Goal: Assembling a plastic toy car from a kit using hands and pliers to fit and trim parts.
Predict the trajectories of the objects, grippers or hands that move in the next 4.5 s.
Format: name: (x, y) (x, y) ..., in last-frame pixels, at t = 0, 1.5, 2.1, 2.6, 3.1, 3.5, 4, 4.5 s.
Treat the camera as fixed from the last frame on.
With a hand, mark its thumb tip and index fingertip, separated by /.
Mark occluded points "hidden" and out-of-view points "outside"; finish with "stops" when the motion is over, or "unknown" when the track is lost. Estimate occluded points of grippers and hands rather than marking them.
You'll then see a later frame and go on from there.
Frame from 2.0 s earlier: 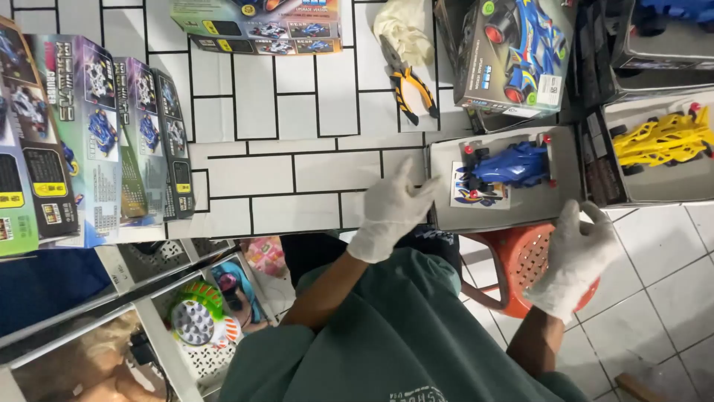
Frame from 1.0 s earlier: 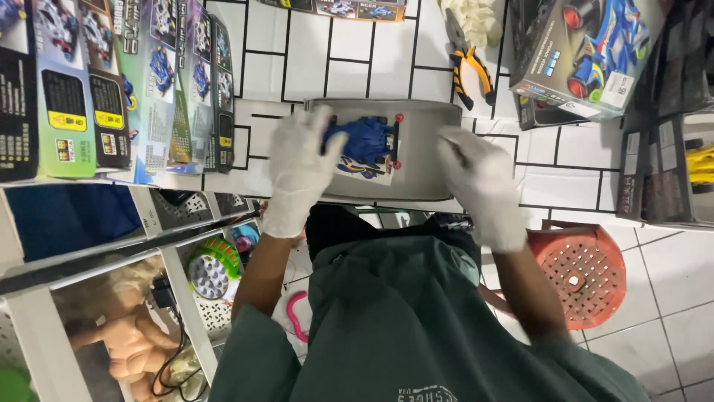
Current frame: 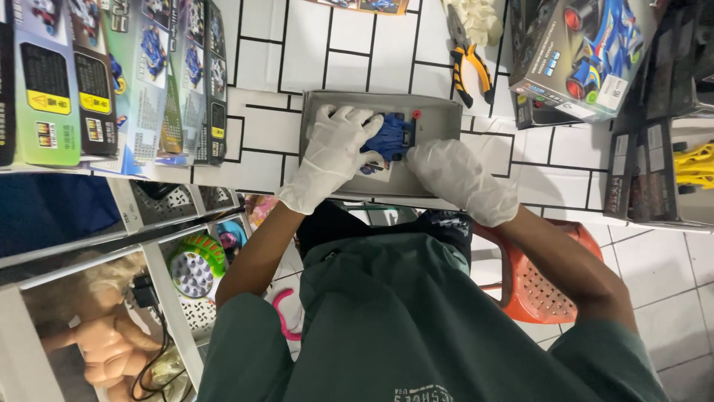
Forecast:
blue car body shell: (386, 136) (372, 137) (372, 137) (372, 137) (372, 137) (372, 137) (372, 137) (370, 143)
black car chassis: (393, 138) (369, 140) (369, 140) (369, 140) (369, 140) (369, 140) (369, 140) (372, 145)
red guide roller: (412, 161) hidden hidden (416, 162) (425, 167) (425, 184) stops
red guide roller: hidden hidden (327, 172) (330, 169) (335, 166) (352, 182) stops
left hand: (378, 159)/(381, 123) (307, 170)/(294, 157) (308, 167)/(291, 152) (338, 175)/(327, 165) (335, 176)/(333, 168) (336, 187)/(344, 183) (339, 112)/(325, 119) (357, 178)/(359, 169)
right hand: (417, 158)/(418, 162) (331, 161)/(335, 149) (360, 158)/(368, 135) (409, 169)/(418, 160) (420, 169)/(425, 159) (416, 119)/(419, 111) (409, 140)/(407, 136) (398, 149)/(399, 132)

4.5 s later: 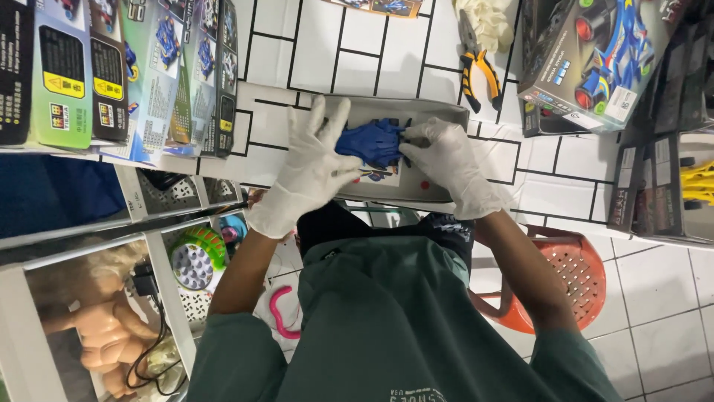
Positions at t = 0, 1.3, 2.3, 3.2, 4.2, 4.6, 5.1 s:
blue car body shell: (370, 143) (352, 150) (410, 181) stops
black car chassis: (373, 145) (362, 146) (371, 137) (362, 134) (348, 130) (378, 145) (377, 163)
left hand: (356, 177)/(359, 168) (344, 172)/(341, 107) (353, 158)/(352, 122) (351, 158)/(352, 128) (341, 140)/(335, 129) (389, 168)/(382, 149) (384, 135)/(377, 145)
right hand: (399, 150)/(401, 134) (379, 167)/(378, 119) (434, 133)/(429, 132) (357, 146)/(358, 142) (371, 153)/(393, 114) (400, 129)/(397, 120) (398, 138)/(394, 133)

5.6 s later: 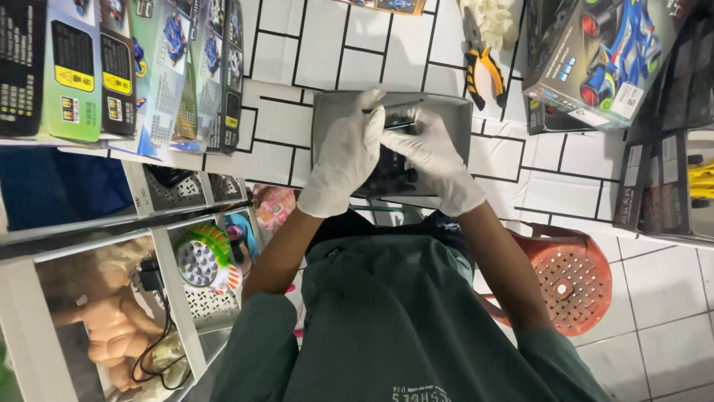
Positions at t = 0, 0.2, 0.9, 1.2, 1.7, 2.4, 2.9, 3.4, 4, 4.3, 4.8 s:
black car chassis: (393, 154) (393, 157) (409, 130) (403, 144) (392, 127) stops
black rubber tire: hidden hidden hidden hidden hidden hidden hidden hidden (399, 160) (396, 155) (419, 124)
left hand: (374, 115)/(382, 97) (375, 117)/(374, 126) (348, 139)/(341, 144) (340, 130)/(346, 120) (385, 156)/(371, 165) (364, 121)/(373, 124) (401, 143)/(398, 144) (401, 147)/(398, 147) (404, 159)/(405, 150) (414, 160)/(414, 148) (351, 139)/(350, 123)
right hand: (369, 131)/(382, 123) (369, 133)/(377, 123) (403, 137)/(404, 138) (370, 117)/(389, 109) (402, 169)/(388, 174) (377, 160)/(375, 143) (405, 149)/(400, 137) (403, 147)/(399, 141) (402, 154)/(400, 151) (412, 158)/(404, 154) (432, 144)/(423, 139)

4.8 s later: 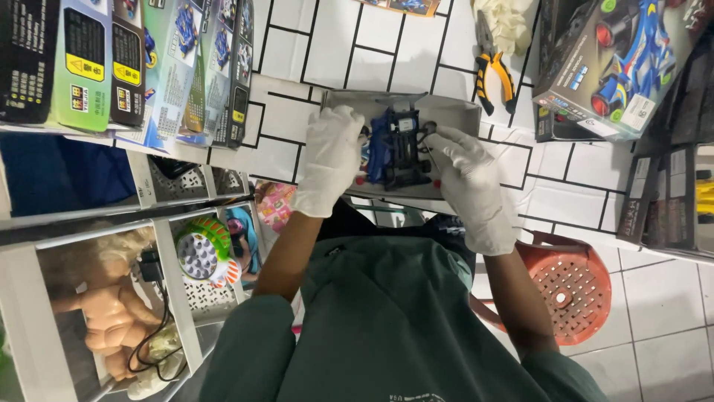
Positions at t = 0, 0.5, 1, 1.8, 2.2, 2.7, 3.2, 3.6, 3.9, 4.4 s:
black rubber tire: hidden (390, 158) (400, 158) (415, 157) (437, 132) (447, 117) stops
left hand: (360, 140)/(359, 124) (390, 166)/(394, 146) (401, 152)/(395, 152) (424, 158)/(414, 152) (368, 154)/(380, 127) (396, 145)/(383, 133) (421, 142)/(398, 119) (417, 144)/(395, 118) (419, 142)/(401, 123) (416, 130)/(396, 130)
right hand: (441, 149)/(433, 143) (393, 156)/(399, 139) (403, 161)/(398, 156) (432, 156)/(436, 183) (445, 149)/(430, 149) (412, 175)/(408, 166) (409, 180)/(412, 171) (416, 177)/(420, 169) (412, 186)/(414, 172) (408, 182)/(415, 165)

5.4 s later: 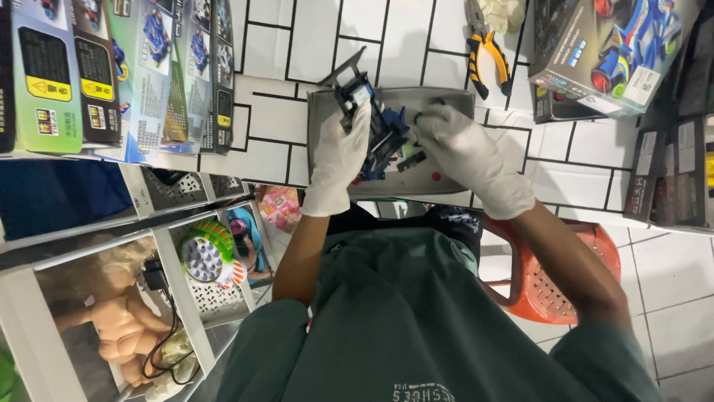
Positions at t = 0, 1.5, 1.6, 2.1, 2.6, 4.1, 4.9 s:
black car chassis: (366, 112) (378, 134) (365, 136) (367, 136) (342, 147) stops
black wheel with axle: hidden (418, 163) (429, 146) (432, 145) (432, 144) (428, 146) (428, 151)
left hand: (377, 112)/(365, 121) (387, 162)/(381, 160) (372, 153)/(373, 156) (356, 143)/(331, 118) (345, 150)/(371, 163) (424, 138)/(422, 140) (434, 157)/(425, 147)
right hand: (418, 137)/(422, 124) (399, 171)/(402, 156) (417, 143)/(425, 139) (425, 155)/(416, 137) (421, 149)/(422, 129) (427, 150)/(431, 155) (424, 148)/(427, 145)

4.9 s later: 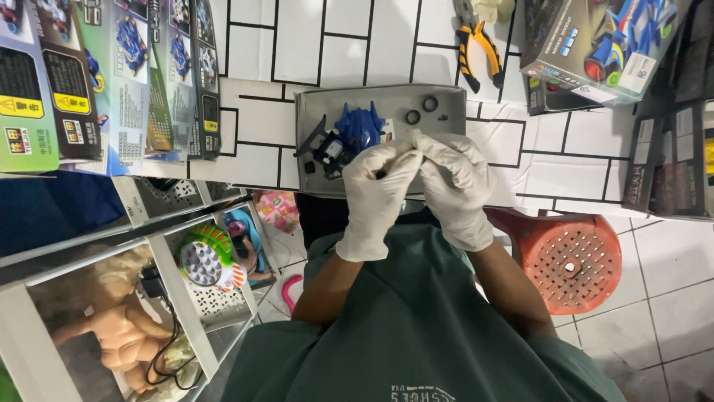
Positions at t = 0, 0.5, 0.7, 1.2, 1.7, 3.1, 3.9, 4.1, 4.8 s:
black wheel with axle: (417, 150) (416, 150) (400, 145) (401, 150) (403, 147) (417, 149) (417, 149) (413, 149) (384, 131)
left hand: (423, 155)/(414, 145) (419, 150)/(414, 140) (403, 137)/(393, 113) (401, 155)/(394, 139) (409, 146)/(410, 136) (423, 150)/(419, 142) (424, 149)/(423, 136) (431, 156)/(427, 146) (385, 136)/(394, 116)
right hand: (413, 146)/(416, 143) (423, 151)/(423, 148) (400, 140)/(406, 133) (413, 153)/(411, 145) (420, 153)/(417, 141) (440, 147)/(452, 139) (424, 147)/(425, 145) (425, 144)/(428, 149) (412, 147)/(401, 137)

